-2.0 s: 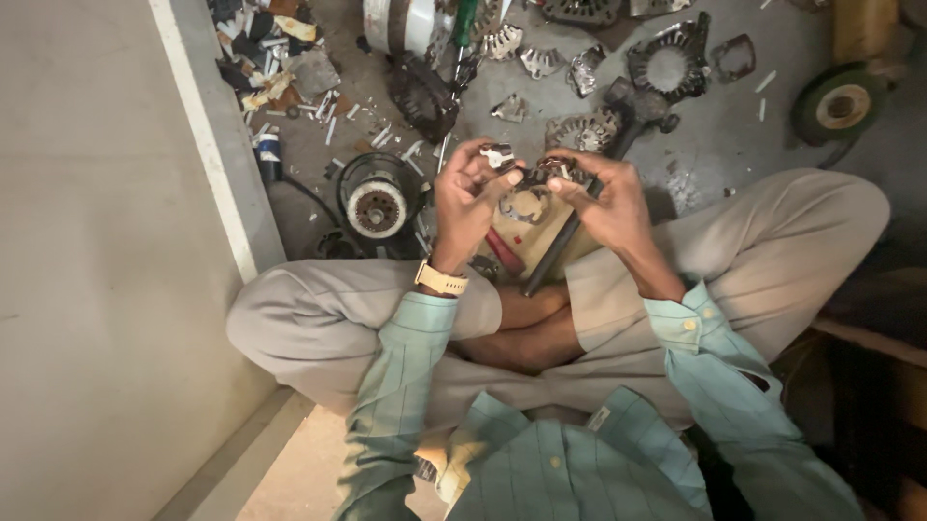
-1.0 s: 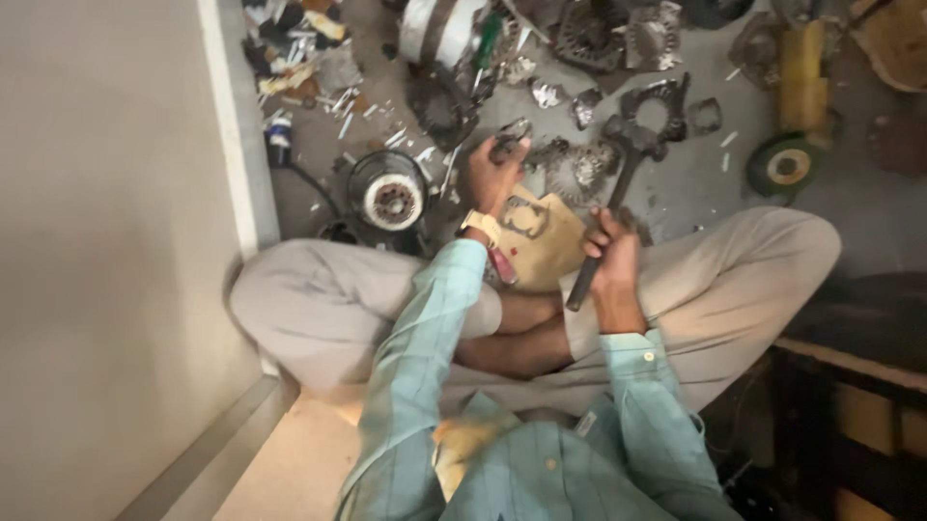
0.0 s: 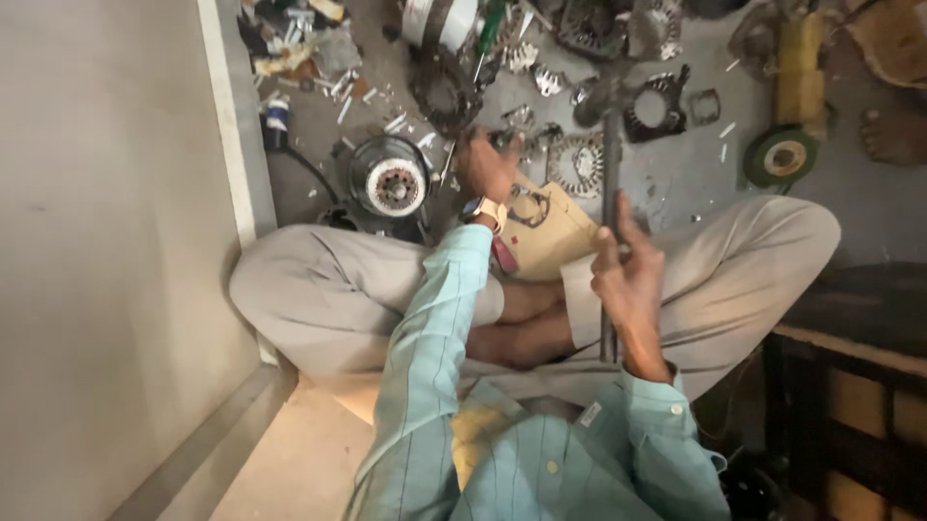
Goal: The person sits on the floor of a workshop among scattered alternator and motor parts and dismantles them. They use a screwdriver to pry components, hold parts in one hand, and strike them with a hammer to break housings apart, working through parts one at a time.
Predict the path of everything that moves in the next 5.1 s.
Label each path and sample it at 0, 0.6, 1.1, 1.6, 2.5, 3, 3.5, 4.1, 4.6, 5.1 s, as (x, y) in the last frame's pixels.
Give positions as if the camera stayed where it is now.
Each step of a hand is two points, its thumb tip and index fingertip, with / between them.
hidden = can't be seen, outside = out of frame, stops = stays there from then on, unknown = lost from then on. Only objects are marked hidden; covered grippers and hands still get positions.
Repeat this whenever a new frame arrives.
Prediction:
dark metal hammer: (611, 203) (604, 206) (580, 190) (598, 185) (595, 173) (598, 168) (576, 193) (575, 211) (563, 202) (553, 210)
curved slotted metal stator piece: (527, 142) (525, 134) (525, 134) (526, 129) (525, 130) (525, 131) (524, 132) (518, 138) (511, 135) (502, 136)
left hand: (522, 139)/(489, 130) (525, 133)/(495, 134) (528, 133)/(495, 138) (521, 127)/(490, 138) (525, 129)/(491, 141) (525, 129)/(492, 144) (508, 143)/(491, 131) (502, 147)/(500, 137) stops
right hand: (601, 236)/(618, 201) (595, 244)/(612, 205) (574, 214)/(589, 177) (592, 209)/(600, 173) (592, 206)/(606, 161) (592, 205)/(613, 163) (570, 208)/(581, 175) (570, 227)/(582, 193) (567, 235)/(574, 197) (552, 234)/(556, 194)

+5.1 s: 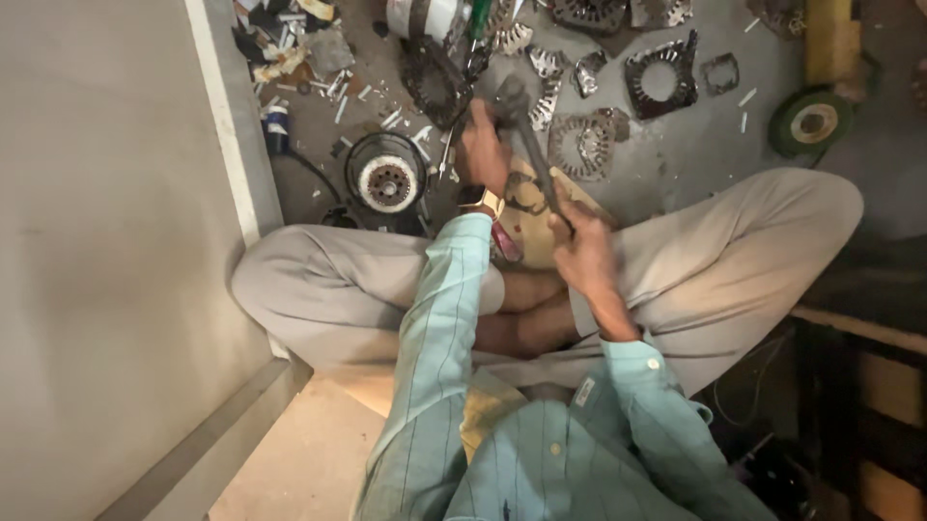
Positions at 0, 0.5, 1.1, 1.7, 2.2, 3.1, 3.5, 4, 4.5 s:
dark metal hammer: (550, 195) (548, 198) (548, 197) (555, 195) (616, 199) (582, 200) stops
curved slotted metal stator piece: (504, 120) (496, 129) (499, 127) (506, 125) (522, 119) (552, 172) (541, 185) (530, 192) (541, 182)
left hand: (501, 133)/(483, 104) (492, 143)/(477, 117) (487, 135)/(480, 117) (503, 147)/(487, 120) (510, 133)/(506, 116) (539, 190)/(540, 180) (543, 193)/(540, 191) (510, 193)/(523, 187) (549, 182)/(556, 173)
right hand: (551, 219)/(554, 178) (554, 221)/(554, 178) (550, 215)/(552, 172) (555, 219)/(559, 182) (607, 201)/(609, 193) (566, 171)/(568, 154) (565, 184)/(562, 171) (551, 196)/(560, 174) (554, 187)/(553, 170)

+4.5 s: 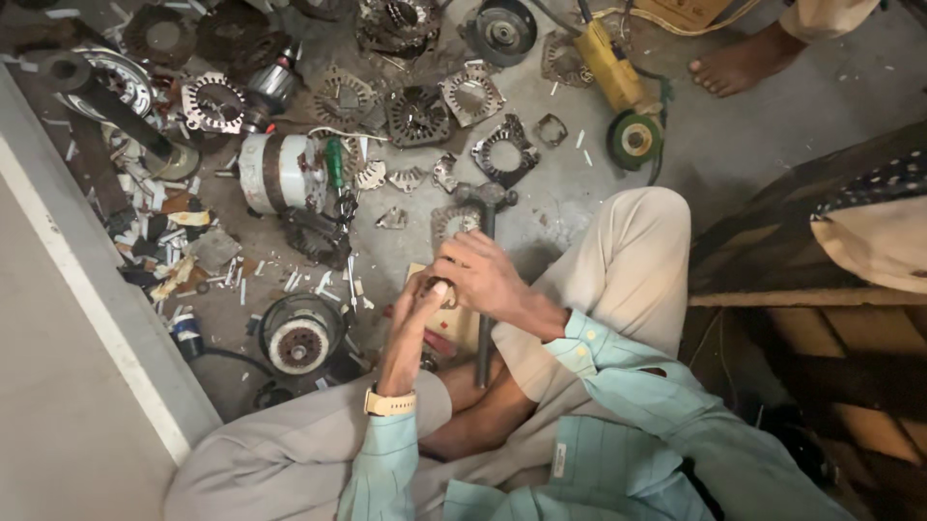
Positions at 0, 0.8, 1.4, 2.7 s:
curved slotted metal stator piece: (435, 288) (415, 284) (427, 285) (425, 286)
left hand: (439, 286)/(446, 273) (430, 292)/(412, 269) stops
right hand: (449, 287)/(438, 275) (440, 284)/(415, 260) (433, 291)/(426, 270) (429, 294)/(420, 271)

